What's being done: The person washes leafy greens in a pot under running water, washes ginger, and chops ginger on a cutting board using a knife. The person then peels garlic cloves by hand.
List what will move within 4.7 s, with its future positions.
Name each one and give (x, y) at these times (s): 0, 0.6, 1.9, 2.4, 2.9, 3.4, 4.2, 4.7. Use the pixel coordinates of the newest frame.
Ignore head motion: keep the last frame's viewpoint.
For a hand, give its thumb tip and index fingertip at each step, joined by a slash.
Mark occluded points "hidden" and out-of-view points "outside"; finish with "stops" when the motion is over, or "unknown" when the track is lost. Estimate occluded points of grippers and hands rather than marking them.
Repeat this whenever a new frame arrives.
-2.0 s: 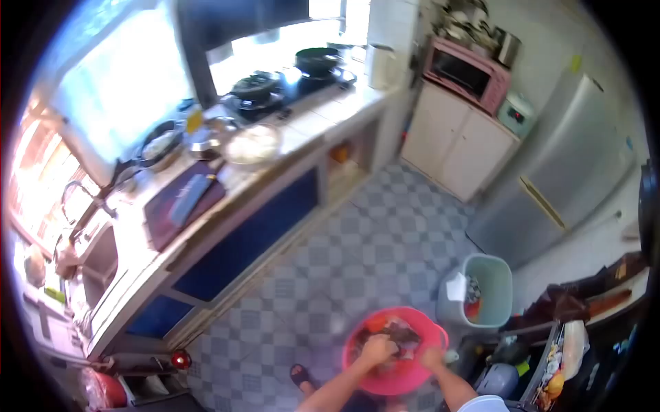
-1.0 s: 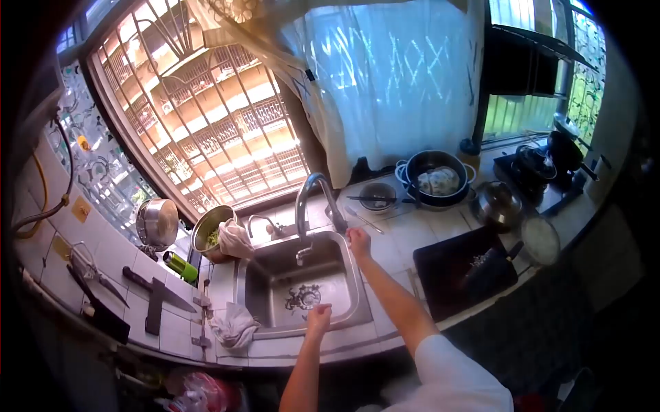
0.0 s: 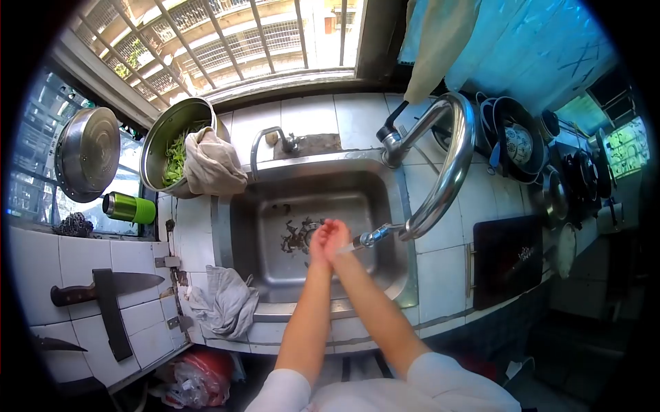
dark food scraps: (295, 237) (289, 229) (302, 233) (301, 234) (313, 237) stops
left hand: (329, 223)/(338, 222) (275, 249)/(276, 249) (290, 237)/(287, 235) (291, 242)/(289, 243) (296, 234)/(293, 230) (303, 236)/(304, 234) (302, 227)/(302, 225) (289, 219)/(287, 216)
right hand: (335, 220)/(330, 222) (279, 256)/(273, 241) (310, 226)/(313, 219) (312, 226)/(311, 222) (349, 256)/(352, 250) (319, 239)/(319, 234) (315, 223)/(316, 219) (312, 220)/(314, 215)

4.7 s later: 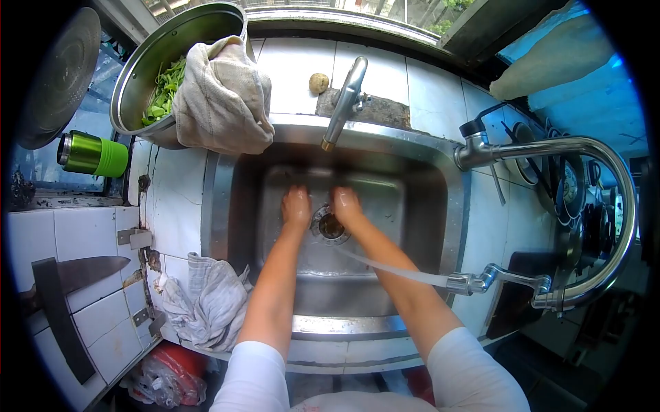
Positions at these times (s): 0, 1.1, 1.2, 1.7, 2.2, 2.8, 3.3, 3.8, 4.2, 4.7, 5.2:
metal sink strainer: (330, 226) (330, 226) (331, 225) (305, 247) (201, 394) (149, 391) (137, 411) (345, 228) (334, 224) stops
dark food scraps: (330, 226) (330, 226) (331, 226) (305, 244) (214, 363) (178, 372) (163, 374) stops
left hand: (306, 195)/(304, 191) (314, 205)/(314, 203) (317, 218)/(318, 215) (288, 238)/(291, 228) (247, 372)/(248, 364) (236, 391)/(240, 384) (252, 391)/(254, 383) (309, 361)/(312, 352) (351, 362)/(353, 354) (222, 387)/(220, 389) (159, 400)/(149, 393)
right hand: (332, 202)/(336, 196) (349, 214)/(349, 209) (349, 215)/(349, 212) (320, 246)/(323, 251) (228, 383)/(235, 381) (156, 392)/(155, 388) outside/(158, 409) (354, 234)/(354, 234) (340, 242)/(343, 243) (346, 229)/(356, 218) (345, 230)/(355, 232)

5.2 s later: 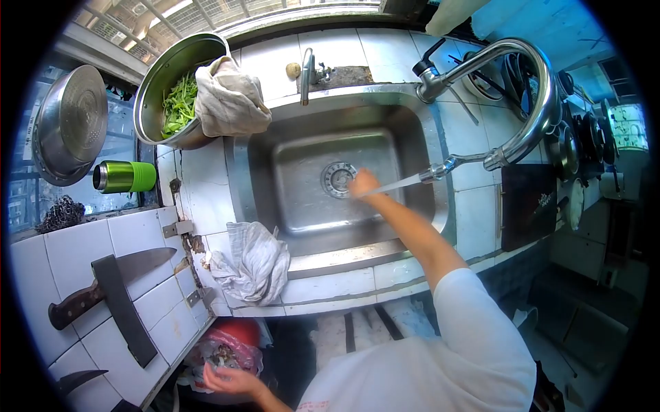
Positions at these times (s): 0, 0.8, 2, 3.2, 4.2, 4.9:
left hand: (218, 365)/(209, 361) (376, 172)/(368, 172) (362, 175)/(360, 177) (356, 217)/(356, 208) (506, 308)/(504, 304) (567, 277)/(565, 274)
right hand: (349, 180)/(359, 180) (357, 163)/(365, 160) (351, 187)/(351, 174) (388, 208)/(381, 194) (507, 332)/(508, 330) (536, 325)/(534, 326)

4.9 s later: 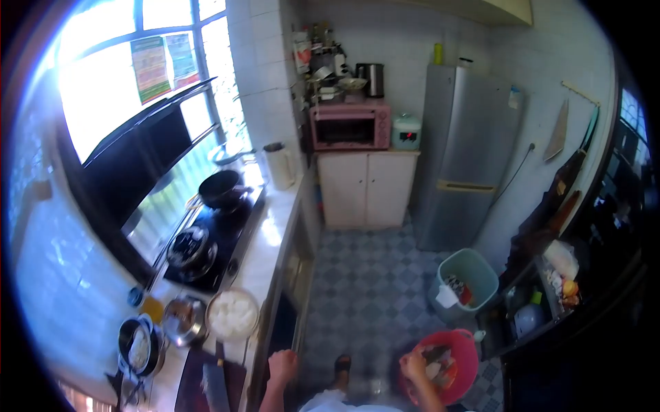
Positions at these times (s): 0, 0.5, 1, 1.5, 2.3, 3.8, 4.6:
left hand: (296, 356)/(295, 357) (347, 248)/(345, 245) (352, 204)/(351, 203) (364, 201)/(360, 204) (364, 185)/(358, 189) (354, 82)/(352, 82) (349, 77)/(347, 77)
right hand: (400, 360)/(403, 361) (424, 297)/(431, 293) (417, 211)/(419, 207) (411, 209)/(413, 208) (386, 89)/(385, 88) (366, 73)/(361, 75) (352, 71)/(360, 70)

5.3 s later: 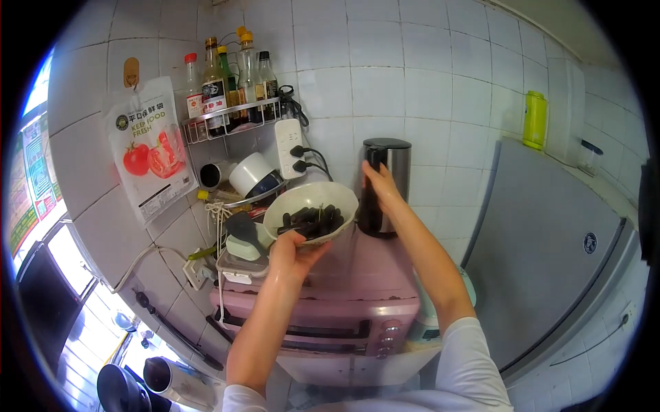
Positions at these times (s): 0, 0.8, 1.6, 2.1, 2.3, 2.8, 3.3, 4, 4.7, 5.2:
steel electric kettle: (385, 187) (388, 186) (422, 198) (376, 335) (309, 402) outside (175, 387) (163, 385) (155, 385) (156, 383)
left hand: (302, 238)/(303, 223) (314, 231)/(313, 225) (333, 345)/(328, 323) outside outside outside outside outside outside outside
right hand: (364, 163)/(369, 166) (406, 152)/(399, 160) (486, 153)/(478, 168) (497, 297)/(469, 329) (421, 388)/(389, 408) (247, 409)/outside (187, 370)/(191, 379) (160, 377)/(160, 372) (147, 371)/(147, 363) (148, 365)/(149, 357)

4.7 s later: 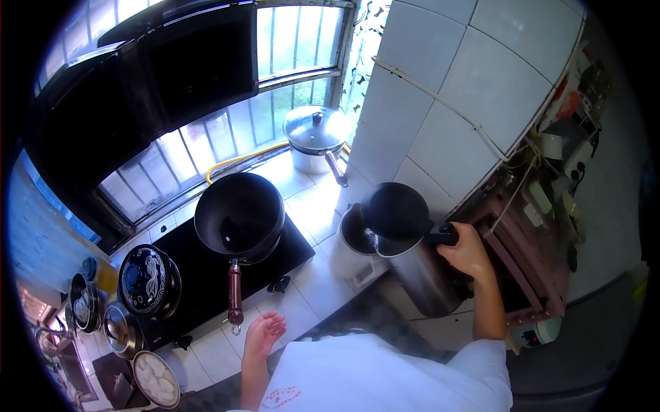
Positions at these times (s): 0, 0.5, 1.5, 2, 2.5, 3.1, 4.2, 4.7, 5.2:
steel electric kettle: (412, 257) (416, 257) (418, 261) (415, 273) (410, 277) (370, 259) (360, 241) stops
white pitcher: (355, 245) (355, 245) (355, 245) (359, 242) (344, 226) (318, 201) stops
left hand: (271, 320)/(274, 314) (279, 311)/(283, 304) (300, 303)/(306, 298) (385, 265)/(377, 262) (368, 244)/(362, 241) (342, 214)/(338, 219) (332, 238)/(312, 230) (313, 336)/(309, 333) outside
right hand: (443, 245)/(441, 235) (443, 237)/(441, 227) (449, 252)/(448, 242) (442, 285)/(446, 278) (434, 299)/(439, 295) (394, 277)/(401, 275) (387, 276)/(399, 264) (382, 328)/(383, 323) (292, 378)/(293, 371)

